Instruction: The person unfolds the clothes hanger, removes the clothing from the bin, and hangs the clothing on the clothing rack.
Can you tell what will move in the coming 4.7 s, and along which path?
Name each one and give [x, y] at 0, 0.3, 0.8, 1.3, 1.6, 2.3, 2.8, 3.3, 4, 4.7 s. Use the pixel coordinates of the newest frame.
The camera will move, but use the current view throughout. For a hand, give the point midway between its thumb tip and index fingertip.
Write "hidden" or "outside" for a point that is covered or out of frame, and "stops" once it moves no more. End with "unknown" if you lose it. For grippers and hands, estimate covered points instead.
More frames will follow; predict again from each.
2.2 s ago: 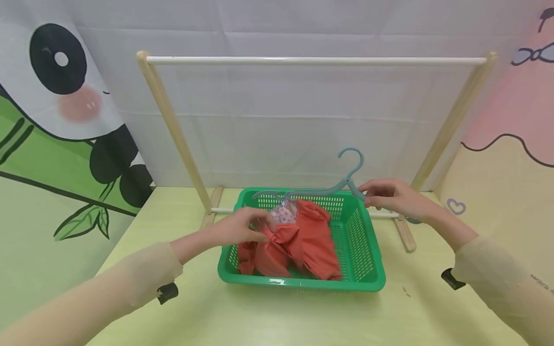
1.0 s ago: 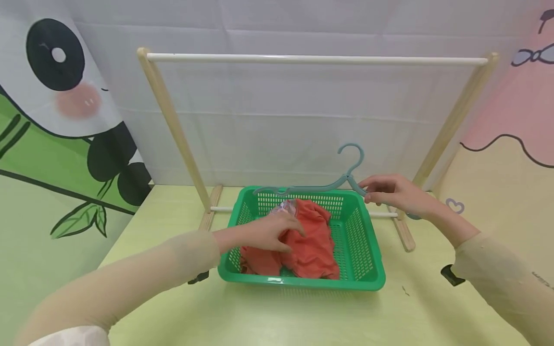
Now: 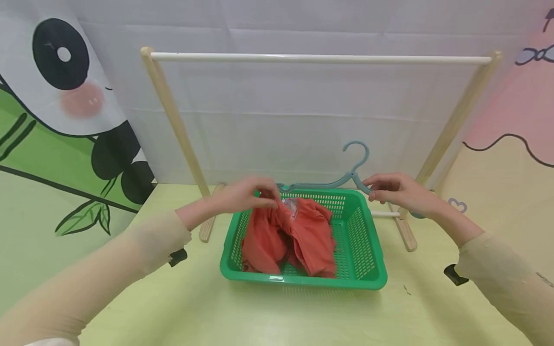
teal plastic clothes hanger: [352, 174] [354, 173] [356, 173] [358, 174] [356, 175] [356, 174] [358, 172] [359, 171] [362, 166] [353, 170]
red-orange T-shirt: [290, 235] [280, 223] [279, 218] [280, 232] [279, 234] [276, 232] [275, 224] [263, 207] [271, 227] [272, 230]
left hand: [271, 207] [258, 159] [243, 146] [236, 189] [232, 199] [222, 190] [225, 164] [218, 127] [238, 172] [255, 185]

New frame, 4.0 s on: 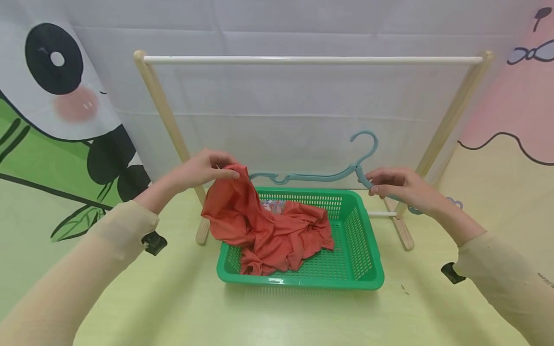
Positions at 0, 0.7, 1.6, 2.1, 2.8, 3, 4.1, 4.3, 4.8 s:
teal plastic clothes hanger: [357, 166] [348, 170] [338, 172] [333, 175] [337, 171] [335, 171] [324, 174] [323, 174] [316, 176]
left hand: [234, 174] [250, 187] [264, 186] [267, 181] [262, 185] [264, 186] [265, 190] [270, 191] [281, 190]
right hand: [360, 185] [354, 189] [344, 190] [338, 193] [343, 188] [340, 188] [330, 190] [328, 190] [322, 192]

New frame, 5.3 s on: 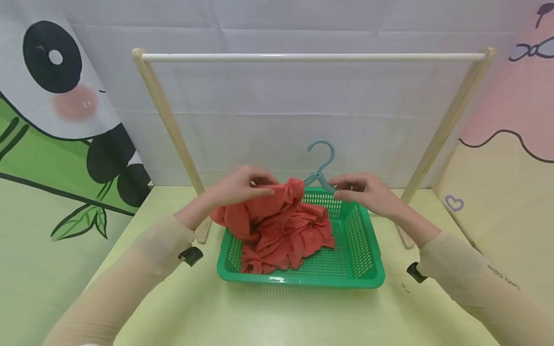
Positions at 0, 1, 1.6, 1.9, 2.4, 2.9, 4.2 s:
teal plastic clothes hanger: [318, 174] [297, 146] [289, 101] [289, 87] [262, 87] [249, 110] [247, 141]
red-orange T-shirt: [275, 226] [269, 217] [260, 198] [257, 189] [256, 189] [260, 193] [270, 199]
left hand: [271, 191] [259, 165] [251, 128] [250, 116] [228, 115] [216, 136] [215, 163]
right hand: [324, 190] [318, 166] [293, 185] [283, 200] [306, 197] [327, 182] [345, 169]

